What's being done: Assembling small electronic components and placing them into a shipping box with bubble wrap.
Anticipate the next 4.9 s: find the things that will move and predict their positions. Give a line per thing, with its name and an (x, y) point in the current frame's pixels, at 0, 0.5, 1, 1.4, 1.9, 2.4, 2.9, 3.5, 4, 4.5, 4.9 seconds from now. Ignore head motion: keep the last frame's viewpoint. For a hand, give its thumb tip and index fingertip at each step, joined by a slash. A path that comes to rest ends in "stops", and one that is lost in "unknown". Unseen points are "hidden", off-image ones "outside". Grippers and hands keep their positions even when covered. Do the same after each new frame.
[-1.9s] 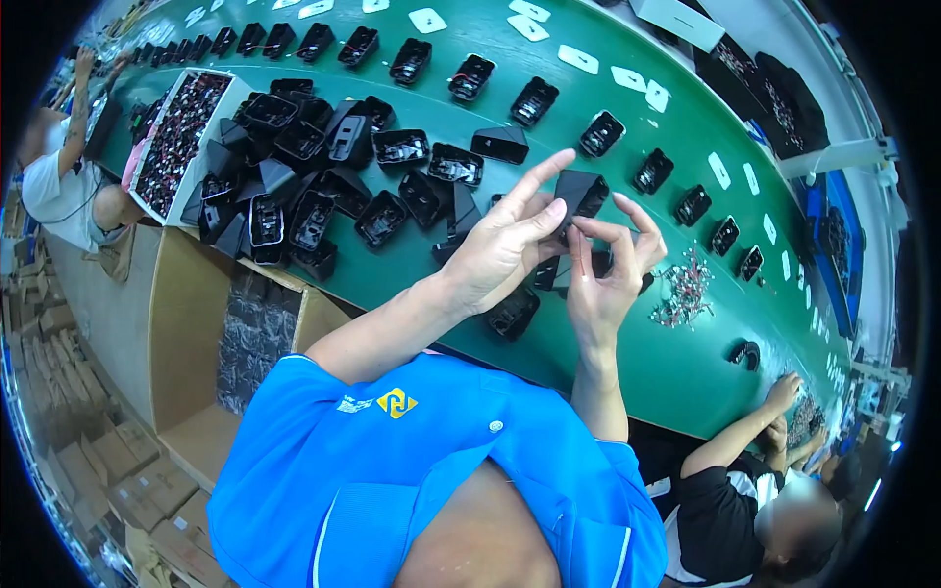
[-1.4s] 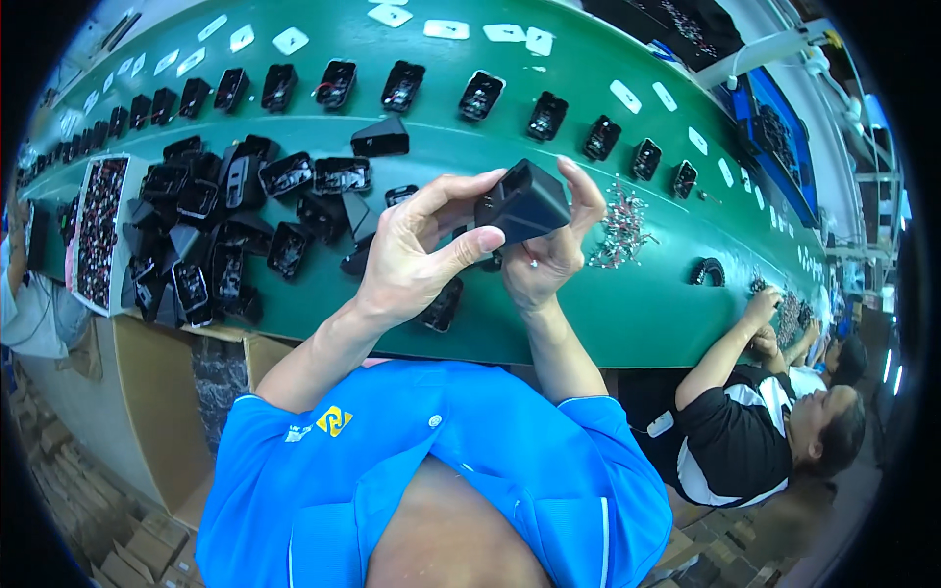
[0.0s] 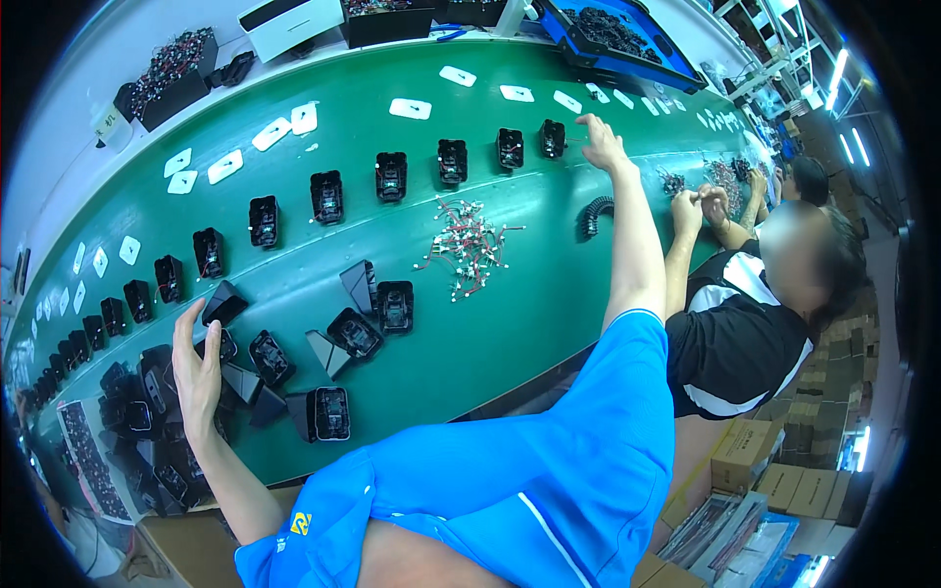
black plastic housing: (223, 304) (241, 297) (231, 309) (292, 302) (281, 312) (348, 299) (578, 128) (563, 148) stops
left hand: (216, 326)/(205, 304) (228, 310)/(221, 291) (225, 304)/(224, 252) (263, 312)/(269, 261) (270, 331)/(257, 280) (336, 346)/(316, 290) (214, 335)/(195, 296) (229, 548)/(219, 546) (281, 449)/(277, 440) (283, 441)/(279, 436) (243, 464)/(243, 462)
right hand: (580, 150)/(577, 134) (553, 139)/(556, 137) (546, 119)/(549, 121) (322, 321)/(312, 319) (310, 332)/(301, 331) (342, 321)/(334, 297) (573, 145)/(581, 130) (581, 134)/(573, 104) (307, 519)/(296, 524) (293, 546)/(290, 544) (293, 548)/(291, 544)

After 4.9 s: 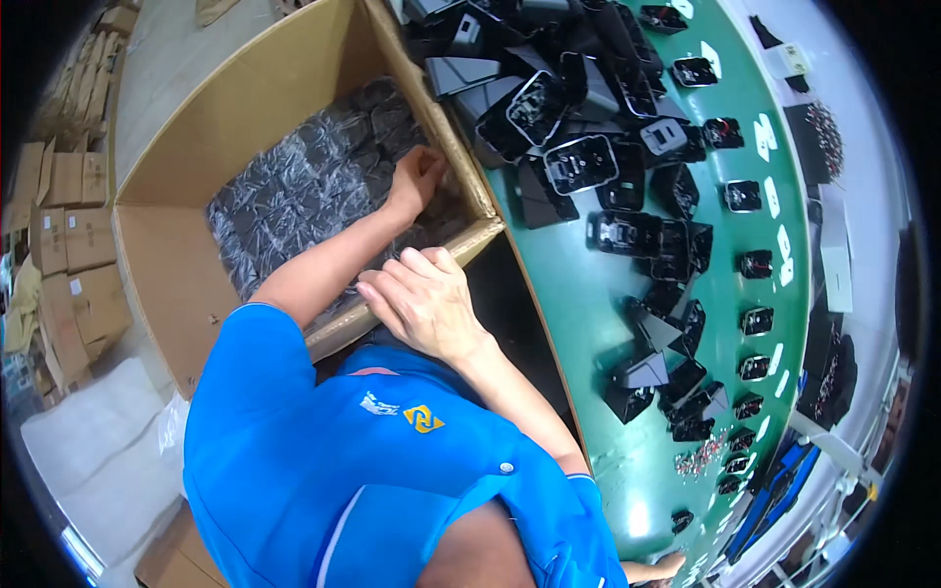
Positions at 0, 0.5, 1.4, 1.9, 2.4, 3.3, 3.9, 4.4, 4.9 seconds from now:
wad of clear plastic bags: hidden hidden hidden hidden (372, 176) (413, 207) (402, 176) (393, 149) hidden
left hand: (430, 162)/(429, 160) (434, 199)/(422, 189) (430, 184)/(426, 183) (425, 185)/(423, 181) (405, 149)/(410, 151) (419, 166)/(424, 168) (413, 157)/(411, 152) (394, 130)/(393, 127) (401, 125)/(392, 125)

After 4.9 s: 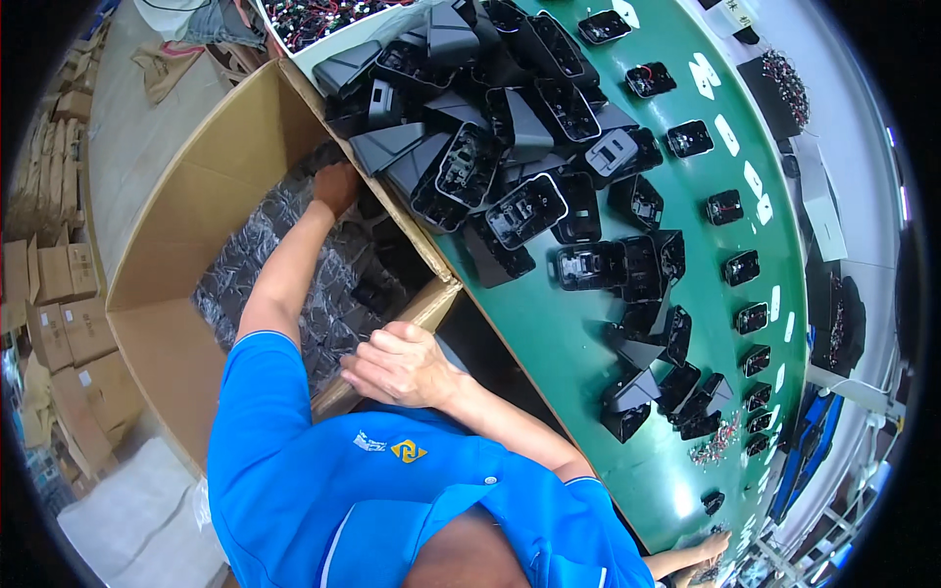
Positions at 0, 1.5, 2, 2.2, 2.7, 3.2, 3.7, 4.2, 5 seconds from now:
wad of clear plastic bags: hidden (326, 207) (387, 354) (361, 321) (362, 323) (361, 291) (361, 300) (380, 338) (424, 350)
left hand: (358, 170)/(350, 171) (328, 168)/(325, 178) (401, 313)/(407, 312) (349, 257)/(366, 228) (583, 202)/(596, 194) (669, 332)/(676, 331) (683, 360)/(688, 358) (652, 323)/(656, 321) (382, 256)/(385, 246)
right hand: (346, 364)/(348, 355) (350, 367)/(346, 321) (357, 366)/(371, 250) (372, 330)/(361, 280) (365, 319)/(362, 296) (348, 293)/(347, 268) (354, 298)/(355, 283) (385, 337)/(373, 316) (402, 334)/(398, 312)

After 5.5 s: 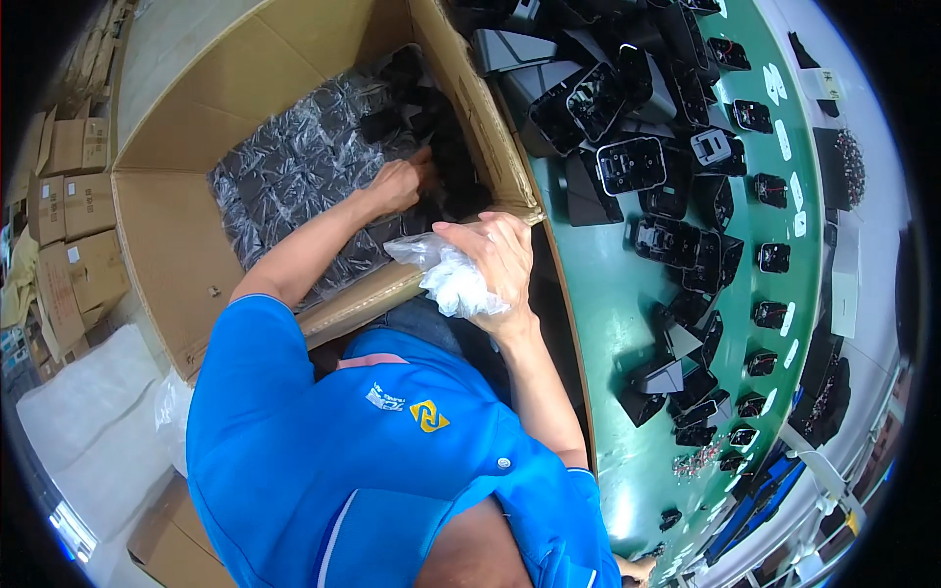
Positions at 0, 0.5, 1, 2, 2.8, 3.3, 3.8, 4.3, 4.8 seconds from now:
wad of clear plastic bags: (451, 278) (429, 278) (420, 253) (414, 249) (457, 280) stops
bunch of clear plastic bags: hidden hidden hidden hidden (358, 154) (386, 137) (378, 163) (411, 142) (370, 137)
left hand: (425, 182)/(429, 177) (399, 147)/(401, 148) (351, 151)/(377, 151) (333, 104)/(348, 116) (360, 139)/(348, 140) (398, 111)/(390, 110) (387, 132)/(384, 129) (408, 117)/(405, 124) (381, 103)/(375, 105)

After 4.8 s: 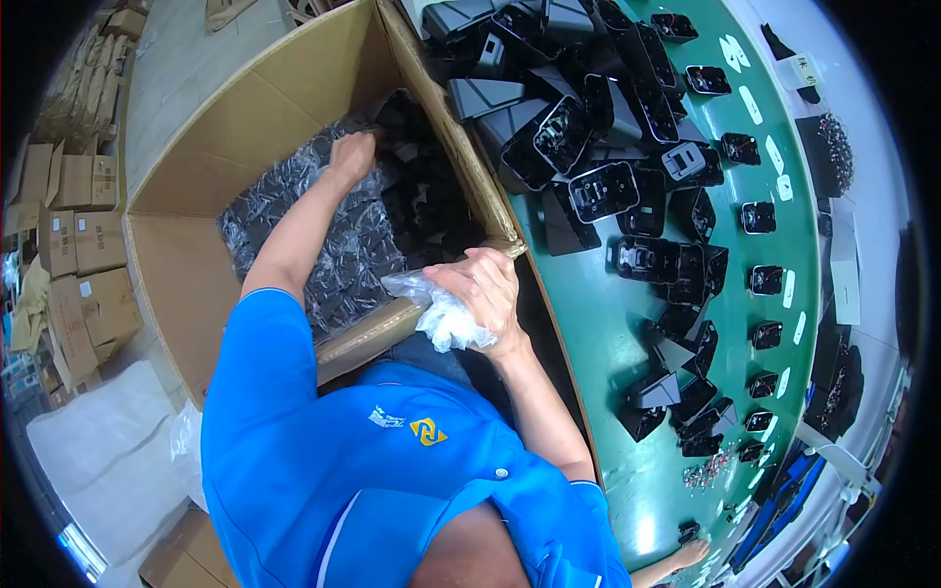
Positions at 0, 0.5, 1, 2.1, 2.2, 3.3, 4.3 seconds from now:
wad of clear plastic bags: (447, 316) hidden hidden (504, 292) (517, 265) (491, 291) (491, 295)
bunch of clear plastic bags: (363, 179) (401, 180) (359, 160) (513, 284) hidden hidden hidden
left hand: (370, 145)/(365, 148) (402, 149)/(396, 151) (361, 132)/(358, 133) (461, 284)/(499, 256) (448, 253)/(486, 212) (402, 214)/(402, 200) (383, 206)/(385, 194)

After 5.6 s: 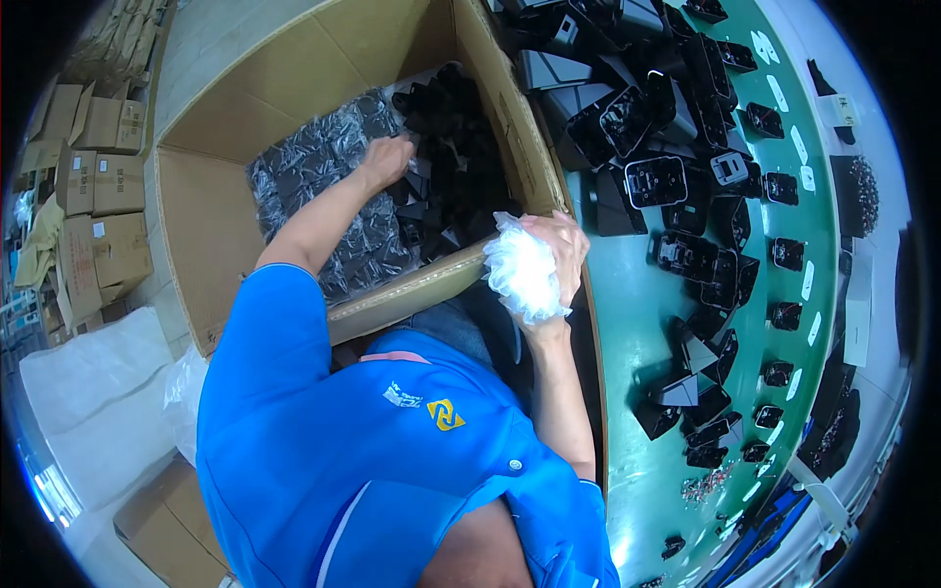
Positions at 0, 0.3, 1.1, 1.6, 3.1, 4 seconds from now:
wad of clear plastic bags: (523, 270) (525, 276) (523, 277) (519, 277) (512, 254) (524, 207)
bunch of clear plastic bags: (400, 166) (401, 148) (391, 134) (382, 126) (515, 233) hidden
left hand: (407, 159)/(402, 152) (402, 129)/(406, 131) (382, 117)/(387, 116) (383, 99)/(380, 105) (410, 231)/(563, 156) (422, 246)/(420, 242)
right hand: (493, 246)/(518, 224) (491, 248)/(520, 227) (491, 248)/(516, 230) (490, 249)/(515, 230) (436, 268)/(489, 188) (493, 213)/(529, 179)

